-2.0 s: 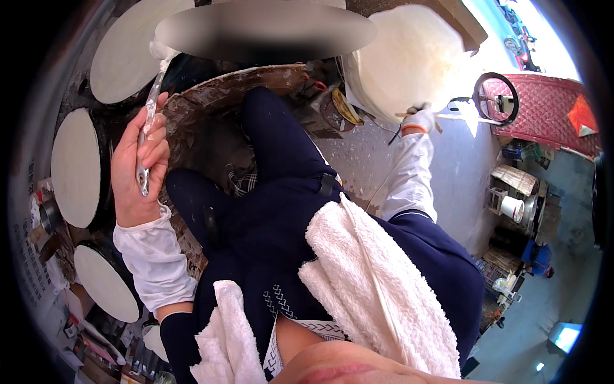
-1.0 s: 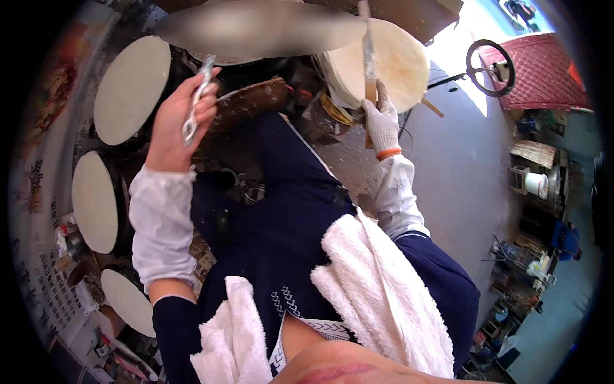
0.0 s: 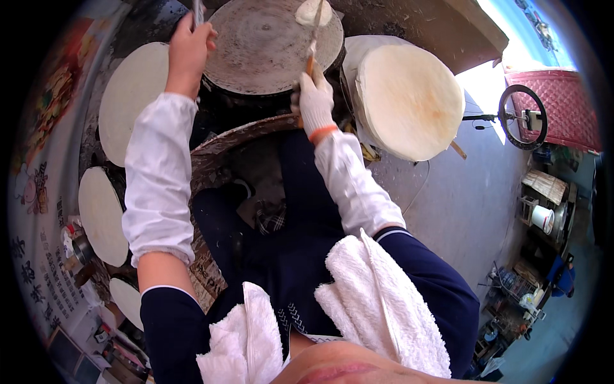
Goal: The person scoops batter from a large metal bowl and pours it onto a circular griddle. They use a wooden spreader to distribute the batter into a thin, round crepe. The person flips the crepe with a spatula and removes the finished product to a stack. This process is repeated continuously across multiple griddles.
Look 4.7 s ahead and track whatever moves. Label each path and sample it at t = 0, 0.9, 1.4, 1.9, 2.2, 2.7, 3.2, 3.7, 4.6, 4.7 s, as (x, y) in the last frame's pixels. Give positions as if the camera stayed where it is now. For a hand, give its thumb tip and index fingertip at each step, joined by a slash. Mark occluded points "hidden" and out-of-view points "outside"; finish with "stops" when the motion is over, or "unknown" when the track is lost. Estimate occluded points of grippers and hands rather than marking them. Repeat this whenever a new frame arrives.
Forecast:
metal ladle: (199, 12) (249, 15) (224, 39) (199, 77) (196, 86) (231, 112) (218, 96) (139, 160) (131, 210) (130, 210)
long wooden spreader: (313, 48) (293, 32) (292, 24) (313, 16) (267, 47) (268, 33) (280, 30) (280, 59) (205, 78) (211, 78)
left hand: (210, 20)/(209, 12) (249, 30)/(252, 40) (219, 42)/(229, 48) (194, 84)/(205, 88) (192, 96)/(204, 97) (225, 138)/(229, 155) (209, 137)/(215, 162) (142, 194)/(155, 202) (136, 240)/(144, 223) (137, 242)/(145, 223)
right hand: (303, 76)/(309, 61) (293, 55)/(296, 45) (292, 49)/(299, 40) (315, 34)/(319, 27) (286, 61)/(284, 47) (288, 47)/(286, 38) (279, 40)/(272, 29) (309, 77)/(308, 72) (204, 98)/(207, 90) (207, 98)/(211, 93)

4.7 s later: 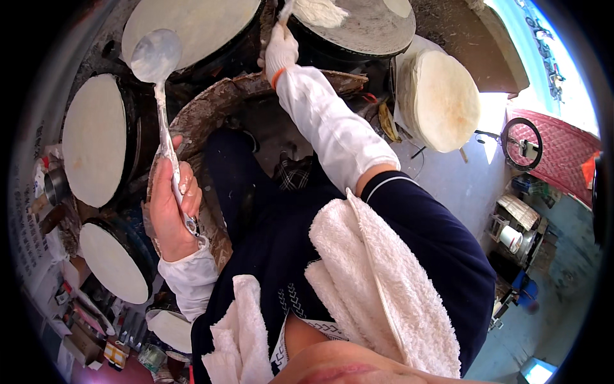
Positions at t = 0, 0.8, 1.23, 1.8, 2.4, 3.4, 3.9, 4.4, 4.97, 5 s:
metal ladle: (162, 117) (210, 131) (257, 115) (292, 86) (295, 66) (249, 85) (264, 83) (287, 16) (292, 12) (288, 7)
long wooden spreader: (286, 13) (346, 68) (356, 81) (395, 70) (408, 28) (406, 36) (389, 48) (361, 27) (357, 38) (370, 40)
left hand: (162, 164)/(177, 141) (206, 167)/(222, 142) (246, 151)/(265, 131) (284, 126)/(298, 110) (279, 107)/(294, 96) (246, 132)/(263, 116) (262, 124)/(271, 105) (288, 29)/(290, 28) (292, 14)/(307, 16) (287, 13)/(303, 13)
right hand: (276, 30)/(275, 28) (343, 84)/(338, 80) (361, 114)/(361, 100) (401, 97)/(405, 86) (403, 37)/(403, 33) (391, 48)/(397, 37) (380, 78)/(386, 65) (372, 53)/(371, 42) (354, 55)/(356, 41) (363, 53)/(365, 40)

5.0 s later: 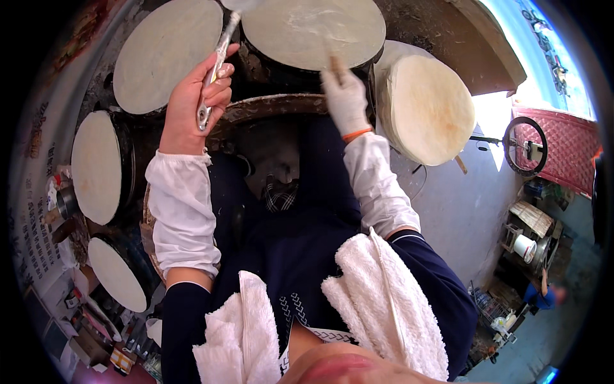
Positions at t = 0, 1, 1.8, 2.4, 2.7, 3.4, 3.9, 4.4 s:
metal ladle: (224, 46) (186, 273) (262, 368) (242, 369) (227, 364) (241, 366) (239, 363) (222, 357)
long wooden spreader: (332, 58) (178, 211) (275, 363) (259, 364) (250, 359) (269, 370) (267, 369) (261, 363)
thin round crepe: (154, 330) (154, 330) (190, 355) (153, 336) (167, 234) (469, 131) (454, 127) (449, 160)
left hand: (222, 53)/(241, 47) (193, 289)/(201, 270) (268, 364)/(263, 358) (254, 365)/(248, 360) (240, 362)/(229, 354) (271, 377)/(255, 369) (272, 371)/(256, 365) (257, 370)/(242, 361)
right hand: (324, 73)/(329, 59) (228, 224)/(219, 215) (193, 324)/(189, 324) (124, 335)/(116, 328) (127, 225)/(123, 209) (475, 171)/(474, 167) (462, 168)/(457, 170) (395, 194)/(389, 198)

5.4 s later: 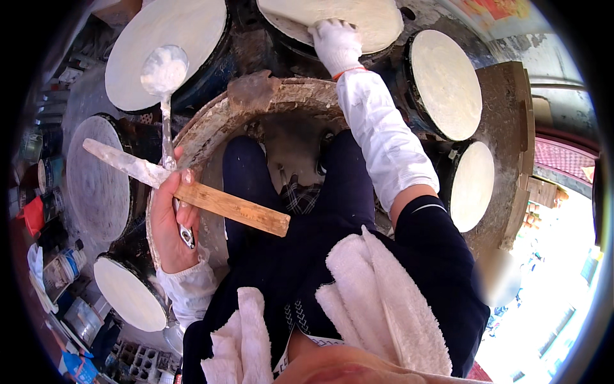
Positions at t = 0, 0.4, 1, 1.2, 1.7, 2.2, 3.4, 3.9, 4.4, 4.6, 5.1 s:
metal ladle: (167, 130) (189, 132) (321, 228) (315, 218) (257, 203) (177, 294) (227, 317) (233, 323) (214, 366) (221, 383) (222, 372)
long wooden spreader: (180, 186) (200, 197) (278, 269) (270, 266) (249, 257) (185, 305) (202, 323) (206, 336) (222, 367) (202, 379) (186, 353)
thin round crepe: (334, 17) (485, 69) (436, 288) (433, 276) (446, 255) stops
left hand: (170, 175)/(177, 150) (192, 184)/(201, 152) (273, 279)/(285, 251) (269, 277)/(277, 238) (246, 261)/(247, 231) (195, 295)/(193, 284) (240, 320)/(242, 315) (236, 322)/(236, 320) (223, 351)/(219, 347) (225, 380)/(219, 374) (234, 376)/(228, 368)
right hand: (314, 27)/(324, 25) (523, 120)/(517, 117) (414, 315)/(412, 311) (408, 295)/(405, 295) (390, 249)/(384, 253) (232, 297)/(194, 286) (200, 321)/(197, 317) (206, 339)/(207, 331) (229, 369)/(222, 365) (210, 370)/(197, 379) (203, 338)/(192, 342)

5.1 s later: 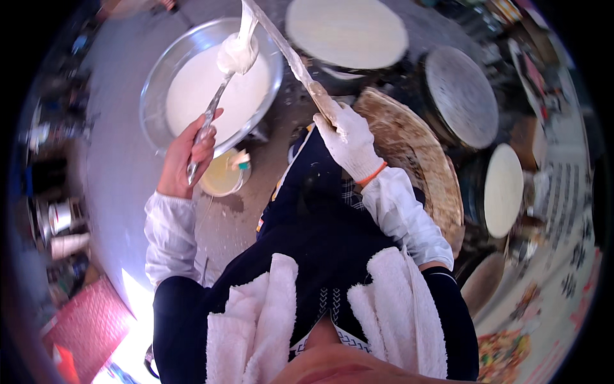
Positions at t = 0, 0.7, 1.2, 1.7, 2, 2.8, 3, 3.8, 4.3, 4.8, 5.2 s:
metal ladle: (217, 98) (506, 240) (488, 315) (501, 301) (509, 292) (494, 272) (494, 272) (495, 269) (492, 269) (474, 299) (511, 284)
long wooden spreader: (297, 67) (493, 284) (462, 327) (458, 317) (471, 311) (477, 306) (464, 320) (477, 304) (479, 302) (481, 298) (458, 308)
left hand: (202, 117)/(220, 112) (500, 231)/(493, 238) (481, 314)/(477, 312) (518, 293)/(525, 291) (501, 291)/(497, 289) (489, 271)/(482, 272) (489, 270)/(482, 271) (491, 268)/(485, 269) (489, 266)/(483, 268) (470, 293)/(464, 294) (508, 277)/(501, 282)
right hand: (318, 118)/(316, 95) (461, 297)/(470, 291) (453, 325)/(455, 324) (451, 309)/(452, 312) (470, 304)/(471, 304) (467, 305)/(468, 306) (455, 317)/(455, 320) (470, 307)/(468, 304) (470, 306)/(472, 305) (477, 303)/(480, 300) (447, 317)/(449, 314)

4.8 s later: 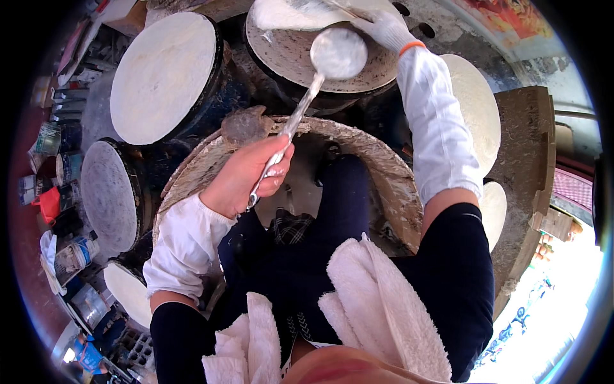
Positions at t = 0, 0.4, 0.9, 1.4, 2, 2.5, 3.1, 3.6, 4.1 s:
metal ladle: (303, 106) (193, 85) (158, 180) (136, 194) (130, 204) (152, 207) (202, 194) (233, 171) (237, 171)
long wooden spreader: (345, 12) (366, 67) (342, 82) (296, 86) (314, 86) (346, 125) (386, 101) (396, 79) (404, 53)
left hand: (284, 137)/(287, 156) (174, 131)/(193, 150) (158, 223)/(177, 210) (140, 235)/(152, 218) (136, 242)/(147, 224) (153, 246)/(168, 227) (195, 237)/(213, 218) (215, 218)/(237, 200) (219, 221)/(241, 204)
right hand: (355, 18)/(353, 10) (382, 93)/(382, 79) (346, 112)/(346, 92) (276, 117)/(284, 100) (306, 103)/(303, 115) (348, 149)/(343, 146) (391, 127)/(391, 108) (390, 98)/(395, 85) (396, 59)/(395, 57)

